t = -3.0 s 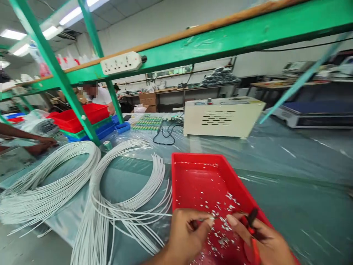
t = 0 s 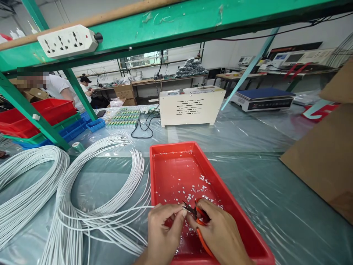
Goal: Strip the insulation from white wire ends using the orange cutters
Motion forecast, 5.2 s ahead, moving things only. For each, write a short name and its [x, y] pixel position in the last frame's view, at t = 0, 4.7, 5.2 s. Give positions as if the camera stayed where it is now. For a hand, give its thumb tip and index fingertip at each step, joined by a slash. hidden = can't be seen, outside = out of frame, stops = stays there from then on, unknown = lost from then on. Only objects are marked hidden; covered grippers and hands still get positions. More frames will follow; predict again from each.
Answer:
single white wire: [142, 208] [137, 180] [137, 181]
left hand: [185, 211]/[190, 215] [170, 202]/[182, 203] [172, 202]/[183, 204]

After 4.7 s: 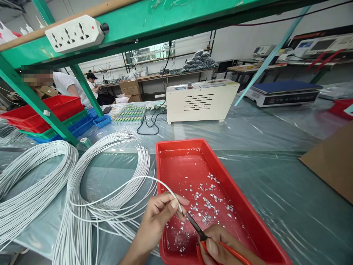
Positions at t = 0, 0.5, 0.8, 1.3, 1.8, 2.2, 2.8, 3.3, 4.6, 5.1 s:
orange-handled cutters: hidden hidden hidden [205, 239] [207, 238] [221, 228] [218, 228] [216, 229] [219, 230] [215, 231]
single white wire: [145, 177] [145, 177] [144, 178] [144, 178] [144, 178] [147, 184] [153, 200] [152, 211] [155, 193] [153, 199]
left hand: [179, 200]/[191, 202] [181, 200]/[192, 202] [181, 200]/[192, 201] [181, 199]/[191, 203] [181, 201]/[192, 204] [185, 204]/[193, 204] [192, 213]/[203, 210] [192, 218]/[208, 213] [194, 208]/[200, 205] [193, 214]/[202, 210]

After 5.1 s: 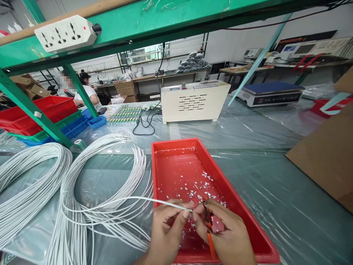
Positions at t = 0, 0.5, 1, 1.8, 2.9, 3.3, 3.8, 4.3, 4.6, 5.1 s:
orange-handled cutters: [208, 227] [207, 227] [215, 224] [215, 227] [207, 240] [203, 239] [206, 238] [206, 240] [213, 242] [222, 239]
single white wire: [148, 199] [147, 199] [151, 191] [150, 198] [146, 215] [144, 213] [143, 208] [142, 208] [143, 208] [145, 207]
left hand: [187, 212]/[195, 207] [189, 211]/[197, 207] [185, 201]/[191, 207] [187, 202]/[191, 216] [189, 216]/[197, 217] [190, 214]/[196, 215] [188, 215]/[194, 216] [187, 215]/[192, 214] [187, 217]/[196, 219] [185, 221]/[195, 221]
right hand: [196, 213]/[197, 220] [196, 215]/[196, 223] [204, 216]/[201, 219] [197, 215]/[196, 218] [206, 231]/[196, 232] [204, 232]/[192, 230] [206, 234]/[192, 230] [209, 233]/[195, 231] [206, 230]/[193, 228] [210, 234]/[204, 232]

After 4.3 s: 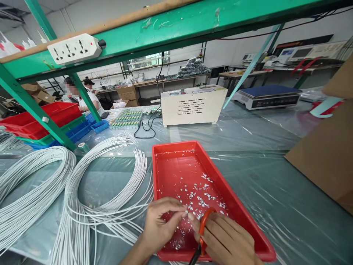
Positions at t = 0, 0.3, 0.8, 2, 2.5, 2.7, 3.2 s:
orange-handled cutters: [202, 236] [208, 236] [216, 233] [208, 231] [207, 230] [208, 229] [217, 225]
left hand: [185, 213]/[190, 212] [185, 214]/[193, 215] [183, 218]/[192, 217] [183, 222]/[191, 221] [183, 222]/[190, 220] [182, 222]/[190, 219] [184, 215]/[189, 215]
right hand: [205, 229]/[193, 227] [202, 225]/[189, 223] [205, 229]/[200, 227] [190, 224]/[209, 234] [190, 221]/[209, 232] [190, 221]/[211, 232] [196, 217]/[213, 225]

